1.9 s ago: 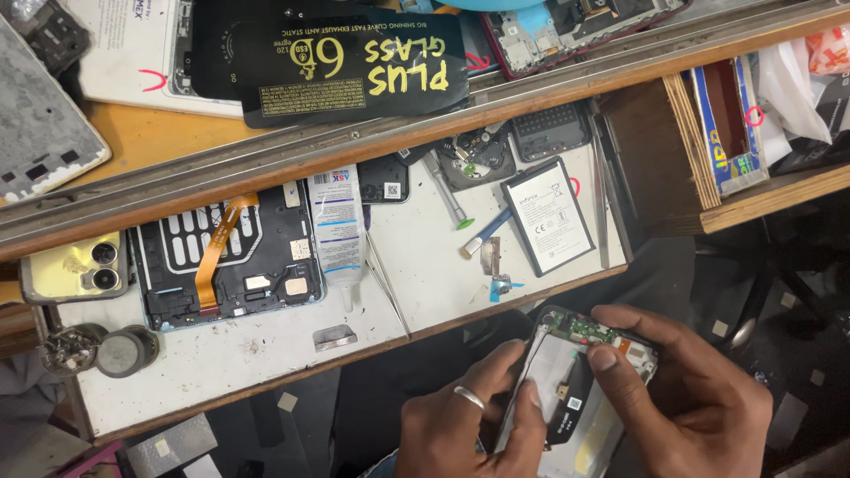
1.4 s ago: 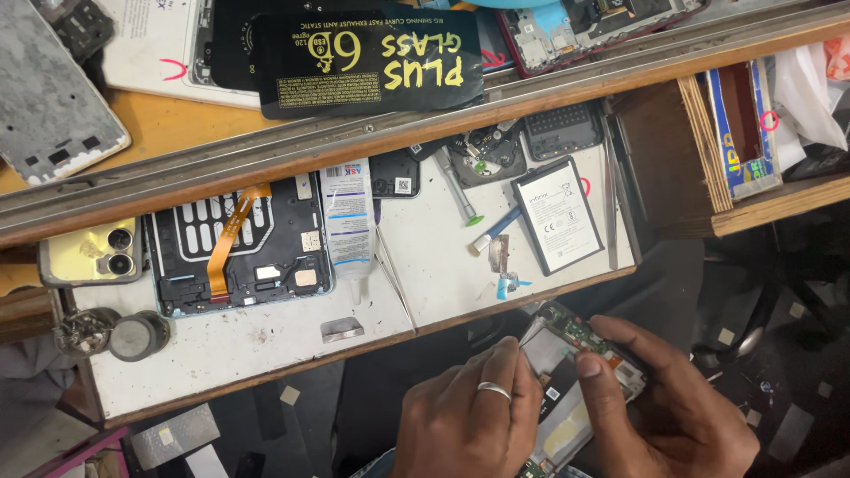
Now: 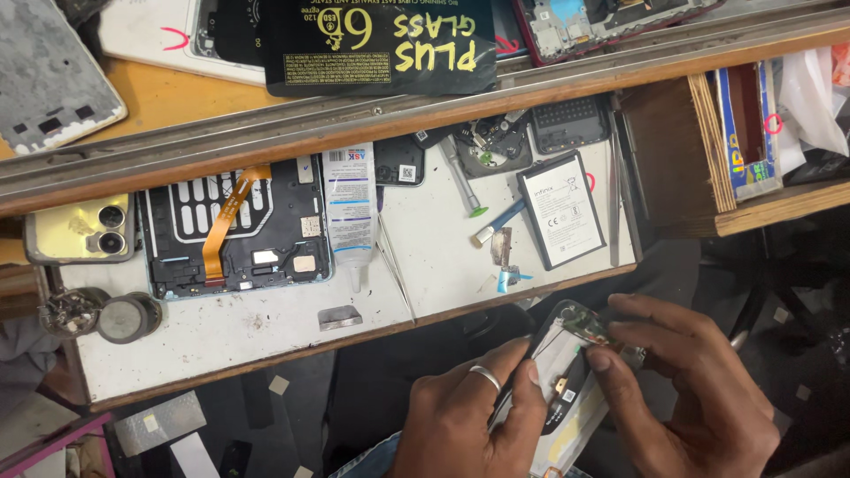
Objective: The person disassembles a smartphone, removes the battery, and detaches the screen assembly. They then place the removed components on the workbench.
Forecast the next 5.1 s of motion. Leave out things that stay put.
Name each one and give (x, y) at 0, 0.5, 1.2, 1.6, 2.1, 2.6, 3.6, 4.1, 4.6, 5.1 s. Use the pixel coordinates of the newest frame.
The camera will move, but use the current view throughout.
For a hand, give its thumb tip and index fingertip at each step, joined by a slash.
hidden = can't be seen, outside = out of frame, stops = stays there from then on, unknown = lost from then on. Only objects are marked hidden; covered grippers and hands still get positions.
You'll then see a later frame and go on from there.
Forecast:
opened smartphone with exposed circuit boards: (563, 393) (554, 389) (565, 397) (560, 398) (558, 390) (560, 393) (572, 413) (572, 418) (572, 425) (565, 421)
left hand: (530, 374)/(522, 349) (519, 356)/(511, 337) (538, 376)/(530, 350) (539, 368)/(530, 354) (530, 358)/(529, 369) (534, 350)/(527, 378) (543, 356)/(516, 403) (546, 366)/(524, 406) (546, 361)/(532, 393) (536, 353)/(520, 393)
right hand: (606, 351)/(617, 328) (592, 350)/(587, 323) (605, 311)/(610, 302) (594, 319)/(605, 309) (575, 352)/(589, 339) (578, 345)/(584, 331) (603, 337)/(601, 318) (592, 343)/(603, 329) (592, 351)/(600, 336) (583, 368)/(582, 328)

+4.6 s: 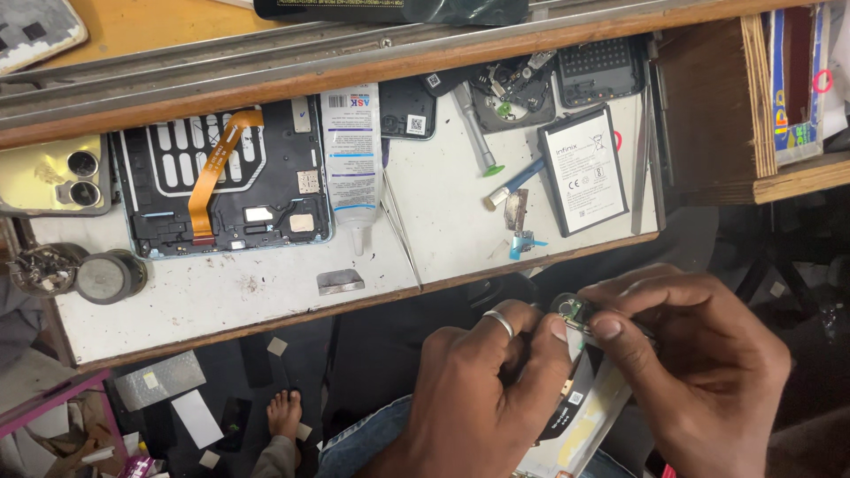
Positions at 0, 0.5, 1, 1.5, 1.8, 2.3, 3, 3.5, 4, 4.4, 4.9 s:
opened smartphone with exposed circuit boards: (580, 396) (574, 392) (568, 389) (573, 388) (574, 389) (576, 389) (587, 407) (580, 414) (574, 412) (575, 409) (576, 404)
left hand: (556, 330)/(539, 362) (546, 322)/(526, 362) (546, 318)/(531, 355) (551, 322)/(539, 346) (554, 323)/(543, 344) (550, 320)/(541, 343) (571, 358)/(562, 358) (556, 355)/(546, 348) (529, 343)/(553, 343) (543, 358)/(555, 339) (541, 347)/(550, 335)
right hand: (605, 321)/(616, 305) (595, 338)/(597, 296) (594, 334)/(599, 310) (595, 345)/(612, 317) (591, 336)/(611, 313) (596, 319)/(609, 290) (617, 350)/(619, 311) (599, 355)/(601, 331) (592, 351)/(590, 342) (592, 347)/(589, 334) (569, 366)/(574, 346)

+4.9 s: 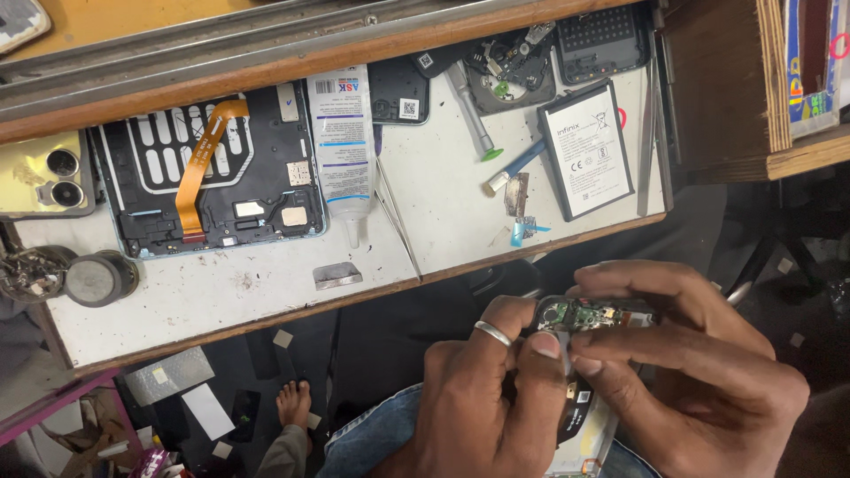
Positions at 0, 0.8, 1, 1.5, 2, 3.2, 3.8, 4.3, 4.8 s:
opened smartphone with exposed circuit boards: (584, 394) (581, 392) (580, 390) (584, 392) (577, 388) (593, 393) (596, 396) (600, 395) (604, 392)
left hand: (547, 337)/(555, 324) (545, 336)/(551, 315) (546, 335)/(548, 315) (556, 339)/(556, 318) (548, 328)/(548, 315) (563, 342)/(559, 309) (564, 344)/(562, 313) (571, 346)/(565, 320) (576, 357)/(560, 324)
right hand: (576, 355)/(581, 334) (587, 350)/(599, 333) (580, 347)/(592, 331) (603, 328)/(615, 312) (598, 340)/(601, 319) (609, 335)/(636, 303) (624, 331)/(621, 304) (619, 329)/(619, 303) (616, 328)/(622, 306)

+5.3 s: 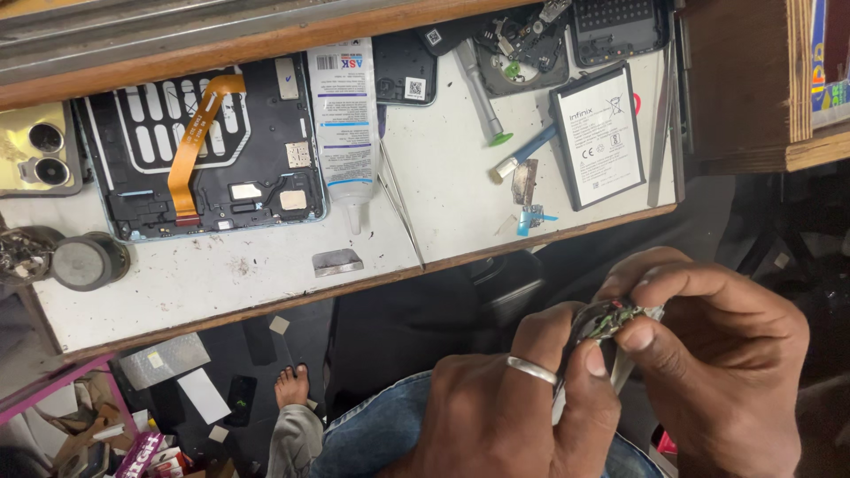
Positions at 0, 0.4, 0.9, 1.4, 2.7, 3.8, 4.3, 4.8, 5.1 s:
opened smartphone with exposed circuit boards: (608, 374) (609, 372) (608, 366) (602, 367) (564, 369) (551, 356) (560, 368) stops
left hand: (596, 361)/(580, 326) (598, 359)/(584, 320) (593, 359)/(571, 316) (590, 367)/(572, 330) (556, 326)/(537, 269) (553, 318)/(534, 251) (553, 343)/(535, 261) (577, 339)/(547, 258) (578, 334)/(552, 266)
right hand: (624, 324)/(632, 297) (629, 321)/(633, 299) (631, 315)/(639, 288) (629, 318)/(640, 296) (606, 347)/(659, 317) (590, 367)/(637, 352) (649, 397)/(604, 349) (650, 387)/(603, 339) (590, 384)/(607, 313)

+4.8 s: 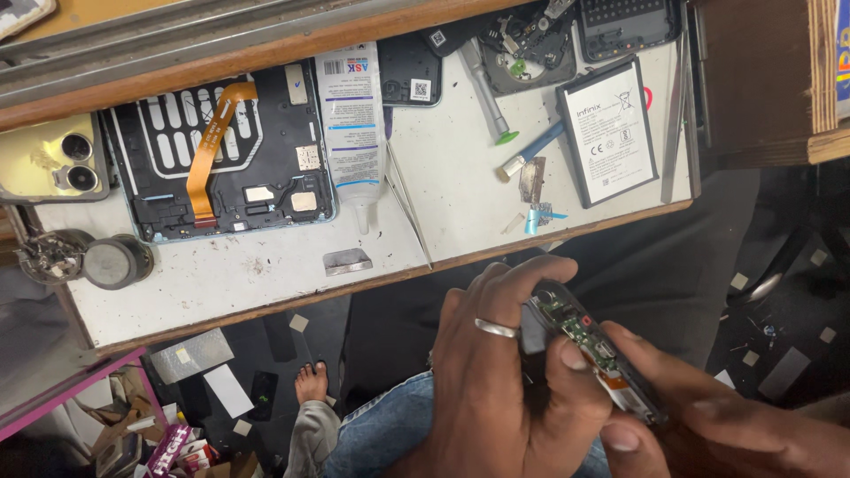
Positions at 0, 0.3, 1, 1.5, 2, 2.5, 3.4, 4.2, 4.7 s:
opened smartphone with exposed circuit boards: (576, 365) (570, 366) (567, 368) (602, 345) (580, 330) (594, 315) (571, 319) (573, 324) (573, 326)
left hand: (585, 338)/(555, 257) (587, 333)/(561, 265) (608, 349)/(581, 273) (602, 304)/(584, 256) (589, 289)/(567, 231) (602, 286)/(569, 218) (619, 309)/(588, 259) (602, 310)/(580, 243) (612, 313)/(581, 249)
right hand: (669, 389)/(620, 340) (606, 385)/(623, 313) (653, 349)/(727, 320) (648, 300)/(710, 274) (641, 289)/(691, 267) (664, 313)/(718, 282) (692, 325)/(655, 313) (742, 375)/(711, 356) (703, 336)/(640, 314)

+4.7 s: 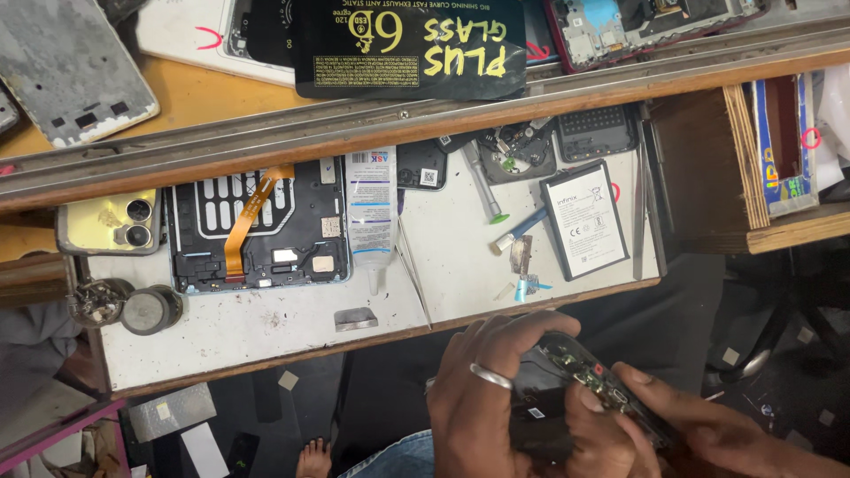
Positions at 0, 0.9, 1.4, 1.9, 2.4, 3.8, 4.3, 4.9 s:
opened smartphone with exposed circuit boards: (562, 396) (560, 392) (557, 404) (536, 319) (490, 331) (545, 364) (540, 367) (541, 372)
left hand: (585, 382)/(558, 324) (545, 348)/(549, 305) (546, 376)/(552, 321) (361, 282)/(449, 250) (320, 265)/(475, 202) (594, 377)/(570, 355) (662, 402)/(615, 369) (601, 373)/(593, 356)
right hand: (690, 412)/(630, 388) (632, 359)/(670, 335) (637, 356)/(664, 328) (644, 344)/(647, 290) (532, 430)/(546, 364) (549, 396)/(566, 346) (529, 394)/(590, 358) (547, 397)/(583, 359)

